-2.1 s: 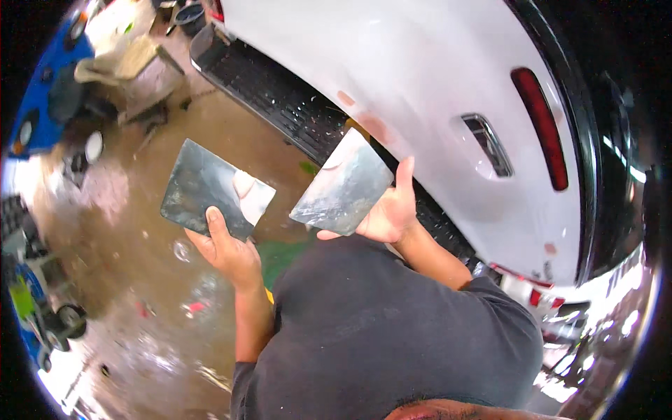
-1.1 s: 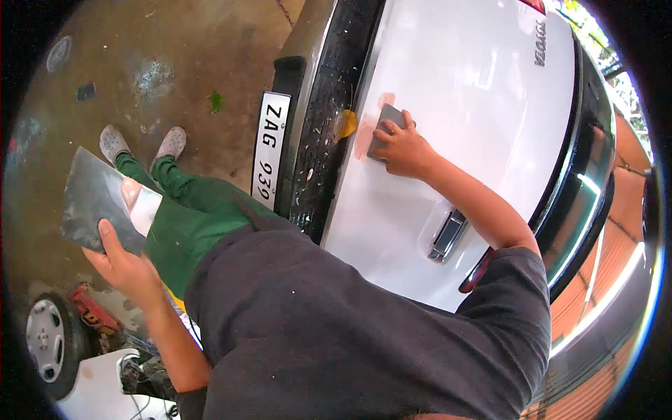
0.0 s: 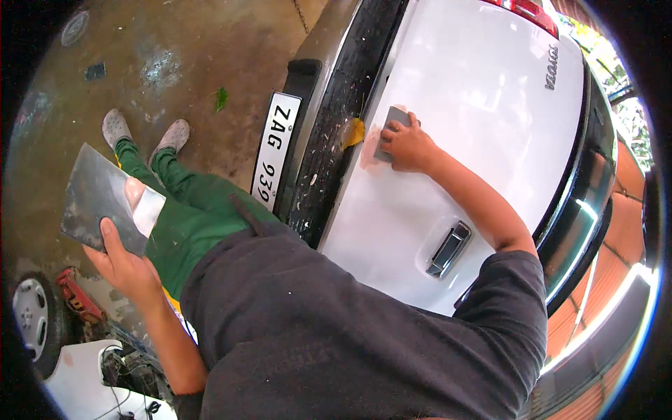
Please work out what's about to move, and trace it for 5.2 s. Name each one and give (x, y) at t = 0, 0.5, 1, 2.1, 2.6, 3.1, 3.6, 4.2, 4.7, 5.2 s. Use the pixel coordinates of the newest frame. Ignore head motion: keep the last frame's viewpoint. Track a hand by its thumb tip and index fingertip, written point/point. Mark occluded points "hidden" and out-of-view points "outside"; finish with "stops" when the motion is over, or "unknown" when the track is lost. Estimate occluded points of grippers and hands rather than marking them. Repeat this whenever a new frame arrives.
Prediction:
dark metal putty plate with pink filler: (109, 203) (111, 200) (111, 200) (130, 183) (282, 113) (233, 118) (192, 111) (131, 174) (127, 177) (126, 179)
light gray metal putty spreader: (392, 133) (394, 136) (385, 142) (405, 151) (350, 176) (350, 161) (398, 152) (386, 145) (392, 150) (382, 150)
left hand: (101, 222)/(88, 210) (103, 220)/(89, 207) (103, 220)/(91, 207) (117, 199)/(112, 186) (266, 116)/(271, 98) (233, 153)/(216, 119) (197, 146)/(179, 121) (128, 194)/(119, 182) (123, 196)/(116, 185) (120, 198)/(115, 189)
right hand: (400, 161)/(388, 149) (400, 165)/(391, 156) (389, 173)/(379, 164) (405, 185)/(395, 174) (365, 246)/(344, 169) (346, 209)/(336, 163) (388, 189)/(376, 169) (388, 172)/(379, 166) (390, 181)/(382, 173) (381, 181)/(372, 172)

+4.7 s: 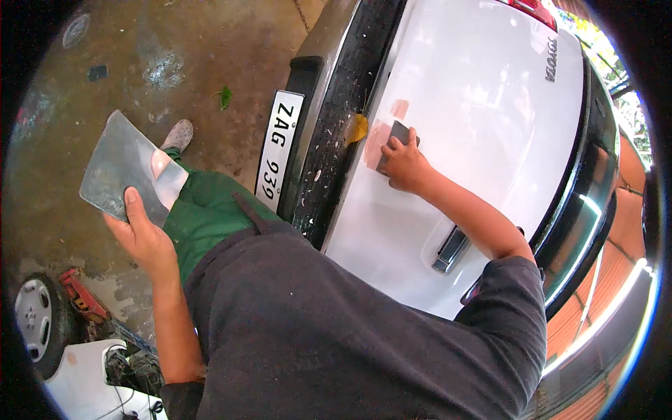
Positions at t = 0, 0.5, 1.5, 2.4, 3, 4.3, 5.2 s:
light gray metal putty spreader: (396, 145) (385, 145) (389, 141) (393, 128) (393, 133) (382, 147) (423, 140)
right hand: (394, 176)/(386, 168) (385, 176)/(376, 167) (393, 171)/(381, 158) (399, 154)/(388, 142) (399, 160)/(389, 147) (383, 177)/(376, 168) (419, 170)/(416, 160)

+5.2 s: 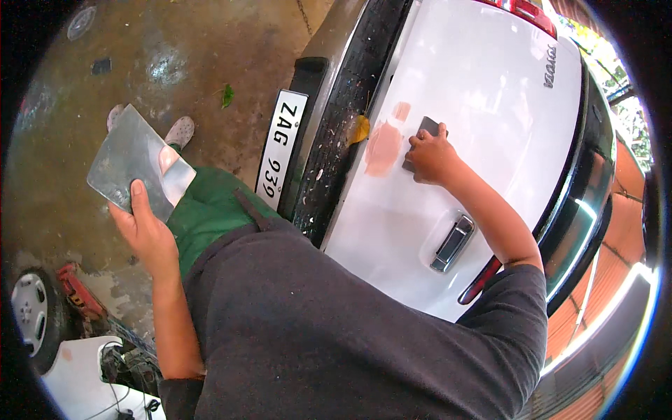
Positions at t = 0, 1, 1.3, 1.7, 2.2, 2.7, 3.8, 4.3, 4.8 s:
dark metal putty plate with pink filler: (138, 166) hidden hidden hidden outside outside (581, 98) (510, 44) (329, 27)
light gray metal putty spreader: (423, 143) (391, 46) (286, 29) outside (507, 17) (365, 39) (559, 107) (454, 155) (361, 214)
right hand: (419, 172)/(416, 162) (360, 147)/(405, 42) (269, 110)/(256, 33) outside (472, 11)/(544, 10) (366, 39)/(361, 43) (553, 16)/(573, 94) (442, 253)/(440, 165) (364, 278)/(355, 204)

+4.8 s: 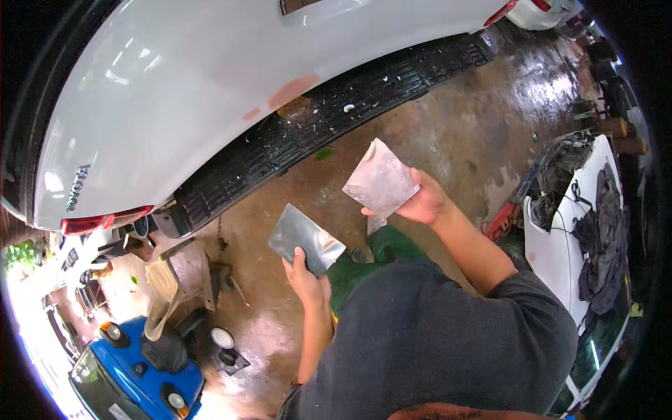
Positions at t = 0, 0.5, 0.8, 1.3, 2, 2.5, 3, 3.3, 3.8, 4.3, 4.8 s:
dark metal putty plate with pink filler: (304, 239) (300, 252) (327, 258) (338, 268) (298, 233) (350, 188) (355, 189) (351, 184) (214, 157) (187, 157) (197, 165)
light gray metal putty spreader: (380, 180) (365, 201) (343, 136) (304, 102) (383, 157) (421, 187) (449, 235) (433, 224) (398, 149) (296, 124) (291, 110)
left hand: (298, 249)/(291, 236) (293, 260)/(289, 246) (319, 261)/(318, 252) (333, 270)/(335, 266) (292, 239)/(285, 226) (339, 196)/(331, 175) (348, 197)/(337, 165) (344, 188)/(334, 159) (197, 166)/(198, 135) (182, 152)/(183, 124) (191, 162)/(196, 142)
right hand: (420, 169)/(371, 161) (402, 188)/(358, 181) (331, 165)/(340, 141) (294, 129)/(294, 115) (411, 166)/(387, 137) (433, 210)/(412, 203) (468, 238)/(450, 246) (454, 233)/(435, 237) (411, 168)/(405, 153) (288, 134)/(303, 124) (283, 119)/(301, 109)

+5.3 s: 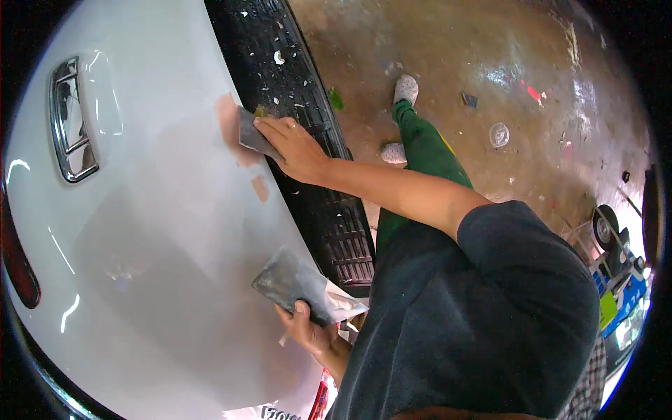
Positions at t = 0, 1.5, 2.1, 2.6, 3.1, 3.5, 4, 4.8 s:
dark metal putty plate with pink filler: (304, 289) (310, 298) (253, 253) (244, 242) (213, 339) (224, 335) (239, 332) (247, 329)
light gray metal putty spreader: (257, 134) (261, 164) (357, 198) (352, 243) (288, 175) (261, 166) (262, 175) (260, 177)
left hand: (299, 302)/(279, 280) (302, 311)/(278, 290) (251, 275)/(227, 261) (256, 263)/(227, 251) (220, 357)/(188, 347) (224, 354)/(194, 343) (234, 348)/(202, 339) (242, 349)/(211, 336)
right hand: (275, 152)/(260, 124) (280, 184)/(266, 153) (377, 197)/(347, 186) (376, 241)/(348, 249) (304, 191)/(289, 159) (279, 188)/(270, 153) (276, 198)/(270, 162) (283, 202)/(272, 168)

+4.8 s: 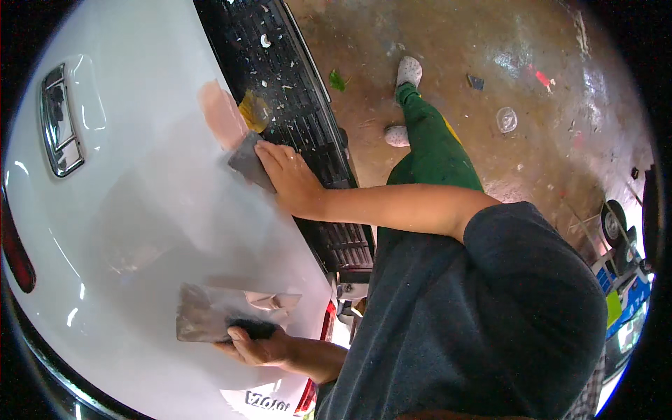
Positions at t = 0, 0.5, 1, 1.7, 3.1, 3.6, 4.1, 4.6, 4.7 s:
dark metal putty plate with pink filler: (233, 313) (271, 240) (392, 147) (526, 245) (244, 336) (250, 349) (251, 355) stops
light gray metal putty spreader: (250, 161) (382, 102) (528, 202) (630, 250) (256, 87) (226, 80) (214, 85) (218, 92) (220, 97)
left hand: (226, 332)/(199, 319) (253, 269)/(246, 239) (394, 171)/(369, 140) (518, 300)/(455, 196) (247, 362)/(218, 338) (250, 367)/(221, 348) (243, 369)/(220, 353) (245, 376)/(215, 362) (244, 377)/(216, 362)
right hand: (273, 186)/(261, 152) (382, 137)/(373, 123) (525, 221)/(516, 227) (645, 232)/(629, 269) (274, 100)/(270, 92) (243, 89)/(236, 80) (240, 92)/(232, 82) (246, 105)/(230, 86) (248, 108)/(231, 88)

